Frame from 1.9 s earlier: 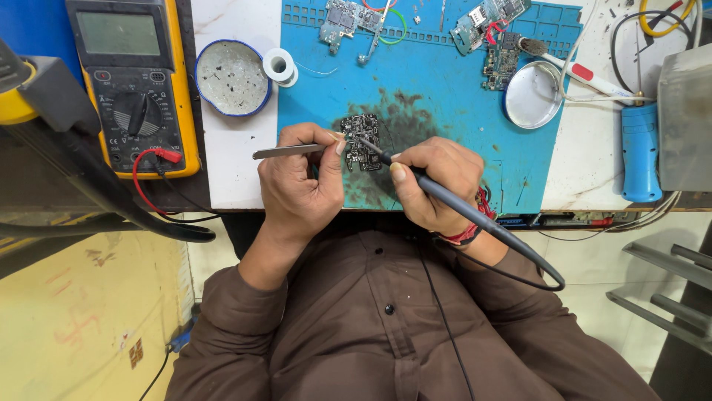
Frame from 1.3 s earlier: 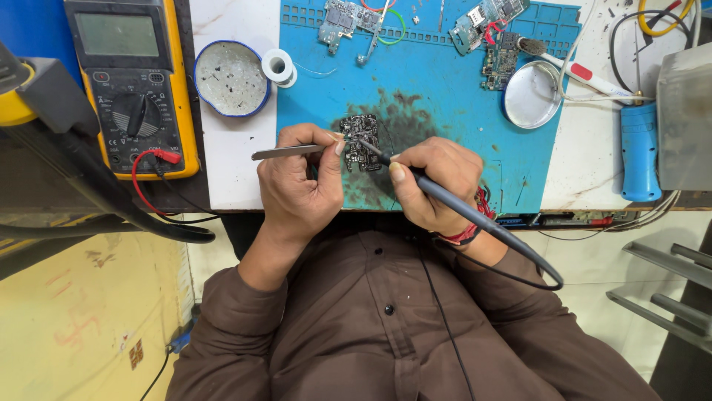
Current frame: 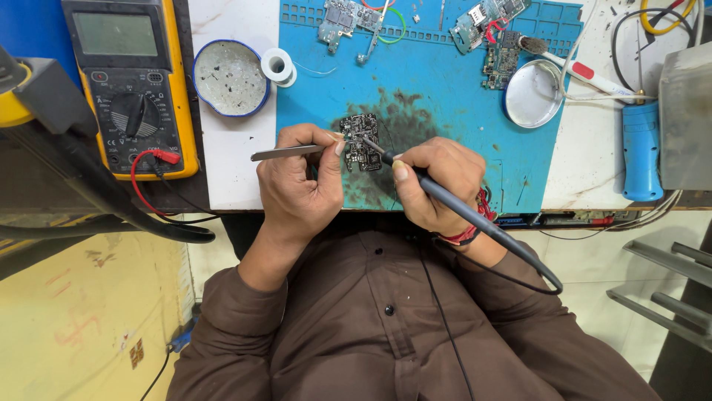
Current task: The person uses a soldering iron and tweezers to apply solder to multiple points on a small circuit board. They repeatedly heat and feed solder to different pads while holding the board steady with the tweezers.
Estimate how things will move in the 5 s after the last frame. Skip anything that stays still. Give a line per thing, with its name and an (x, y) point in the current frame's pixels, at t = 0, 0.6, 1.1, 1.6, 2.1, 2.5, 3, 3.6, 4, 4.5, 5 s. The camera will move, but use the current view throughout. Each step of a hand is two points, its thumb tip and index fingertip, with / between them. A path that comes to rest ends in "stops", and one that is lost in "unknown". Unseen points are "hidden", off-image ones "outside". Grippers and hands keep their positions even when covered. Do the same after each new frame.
soldering iron: (443, 195) (445, 197) (440, 192) (398, 173) (438, 185) (441, 196) (439, 198) stops
right hand: (397, 161)/(406, 164) (398, 160)/(408, 165) (394, 155)/(399, 140) (359, 172)/(379, 120) (399, 156)/(407, 142) (397, 170)/(403, 168) stops

